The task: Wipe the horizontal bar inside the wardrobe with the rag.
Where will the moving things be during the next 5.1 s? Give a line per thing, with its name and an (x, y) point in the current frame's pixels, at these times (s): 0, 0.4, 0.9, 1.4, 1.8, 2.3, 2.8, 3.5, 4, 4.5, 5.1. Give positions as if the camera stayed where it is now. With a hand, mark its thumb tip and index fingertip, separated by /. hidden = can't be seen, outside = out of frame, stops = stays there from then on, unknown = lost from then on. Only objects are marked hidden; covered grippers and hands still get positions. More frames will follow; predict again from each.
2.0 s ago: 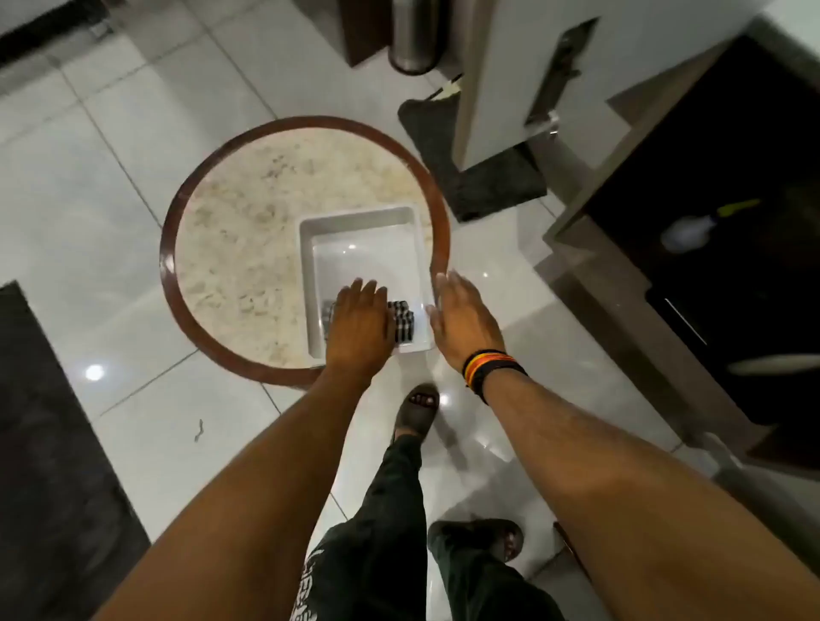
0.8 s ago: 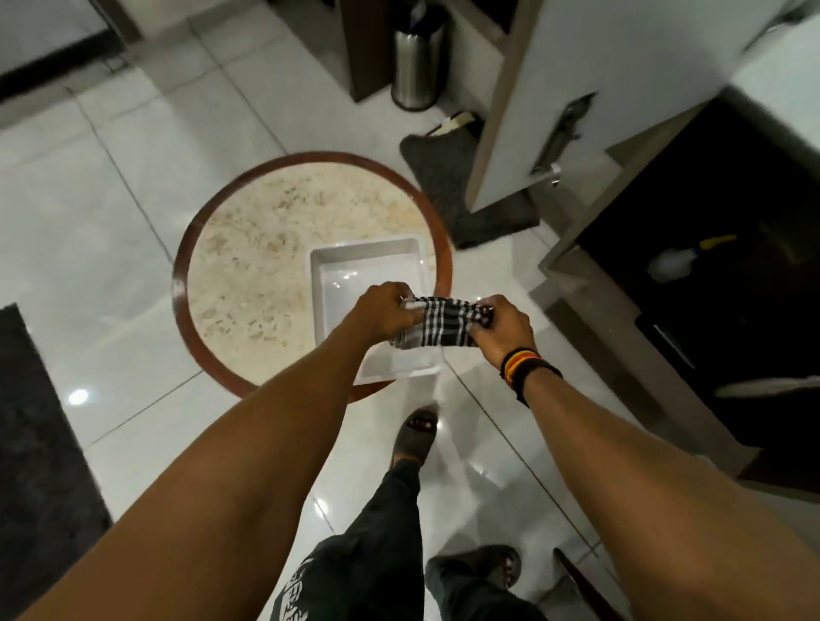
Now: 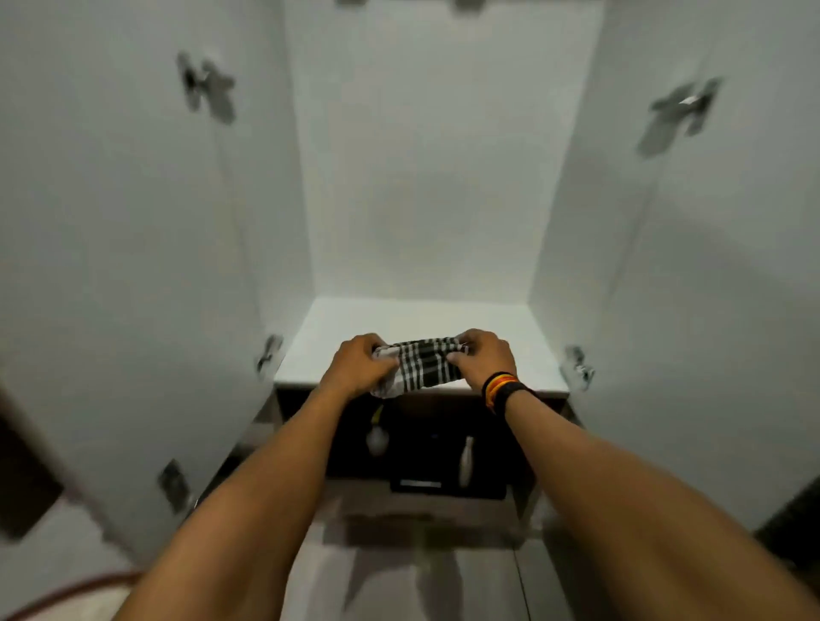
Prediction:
black and white checkered rag: (420, 365) (458, 199) (460, 11) outside outside outside outside outside outside outside outside
left hand: (395, 366)/(390, 363) (430, 195)/(428, 193) (428, 2)/outside outside outside outside outside outside outside outside outside
right hand: (448, 357)/(454, 348) (506, 201)/(507, 185) (516, 7)/outside outside outside outside outside outside outside outside outside

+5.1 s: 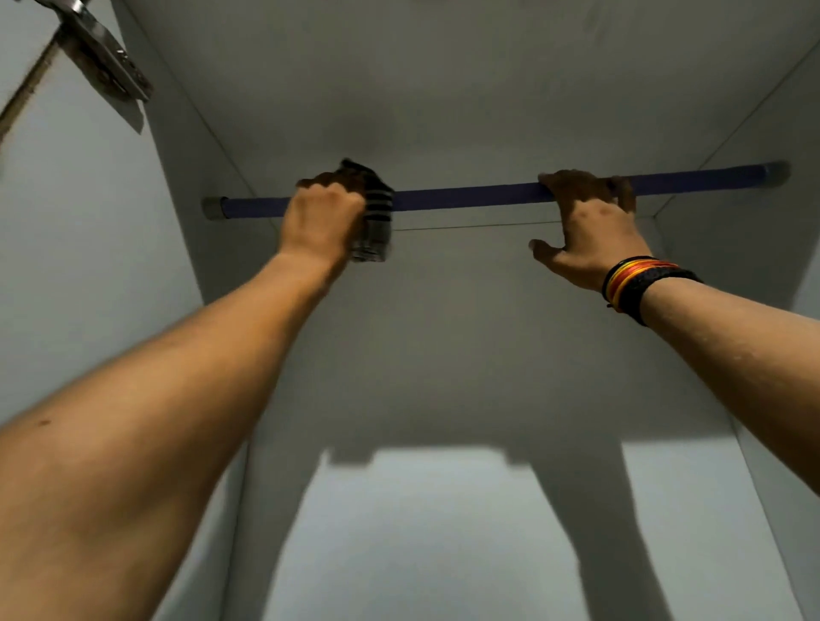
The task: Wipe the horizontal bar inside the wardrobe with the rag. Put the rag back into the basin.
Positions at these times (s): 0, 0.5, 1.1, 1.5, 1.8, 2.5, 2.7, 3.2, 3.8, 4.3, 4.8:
black and white checkered rag: (369, 209) (307, 212) (529, 208) (517, 214) (555, 334) outside hidden hidden hidden hidden hidden
left hand: (344, 220)/(345, 197) (274, 230)/(271, 212) (505, 203)/(498, 189) (526, 218)/(467, 188) (518, 294)/(495, 304) outside outside unknown
right hand: (532, 246)/(547, 178) (531, 241)/(546, 178) (543, 228)/(562, 221) (557, 237)/(562, 235) (584, 318)/(591, 320) outside outside unknown

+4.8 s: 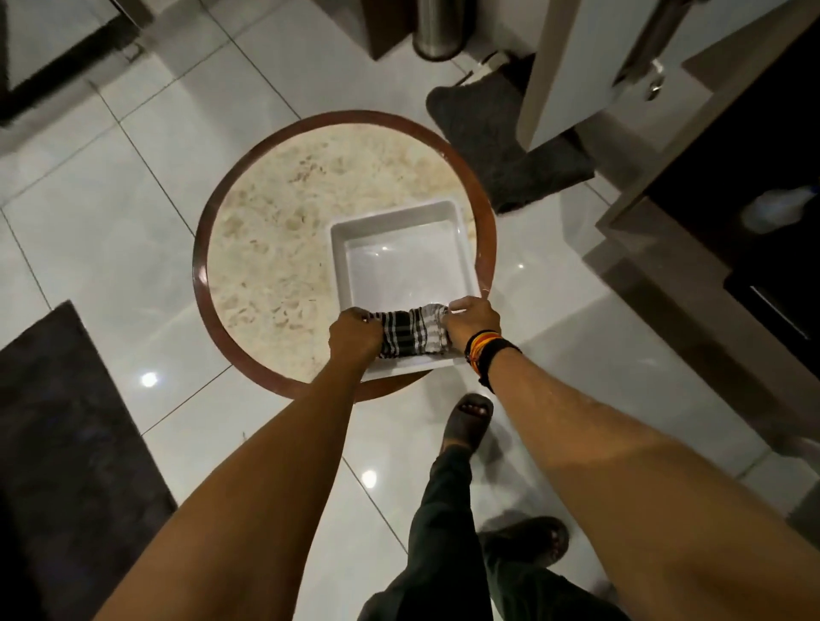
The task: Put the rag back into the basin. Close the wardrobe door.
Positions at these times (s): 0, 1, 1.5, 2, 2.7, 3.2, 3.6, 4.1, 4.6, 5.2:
black and white checkered rag: (413, 330) (423, 414) hidden hidden hidden hidden hidden hidden hidden hidden
left hand: (374, 323)/(368, 316) outside unknown
right hand: (449, 316)/(448, 309) outside unknown

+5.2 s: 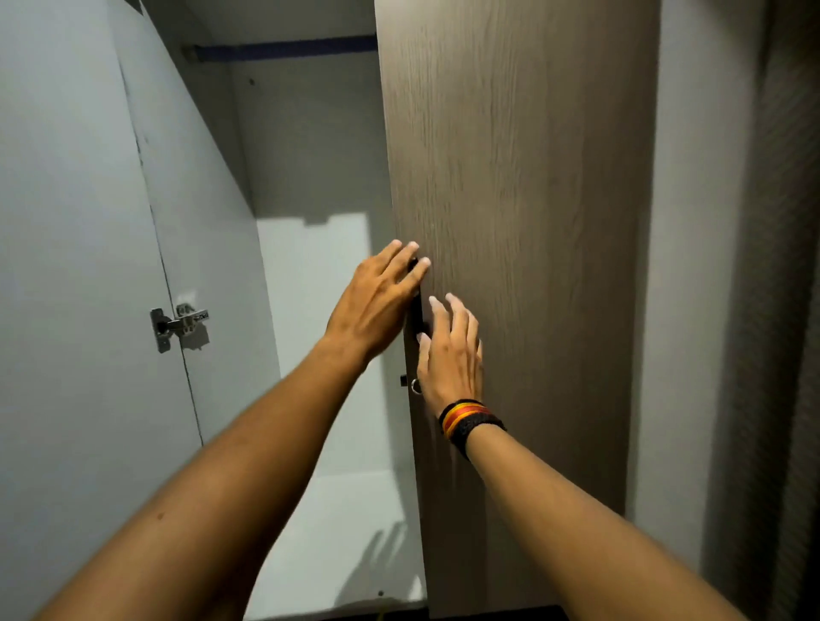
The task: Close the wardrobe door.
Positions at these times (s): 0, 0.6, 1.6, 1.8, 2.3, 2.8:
brown wardrobe door with white inner face: (77, 307) (77, 307) (25, 456) (52, 439) (214, 348) (273, 290)
left hand: (398, 294)/(417, 258) (237, 297)/(192, 246) outside outside (181, 382)/(215, 404) (361, 322)/(366, 348)
right hand: (425, 338)/(435, 304) (318, 293)/(270, 240) outside outside (234, 320)/(200, 270) (386, 280)/(353, 241)

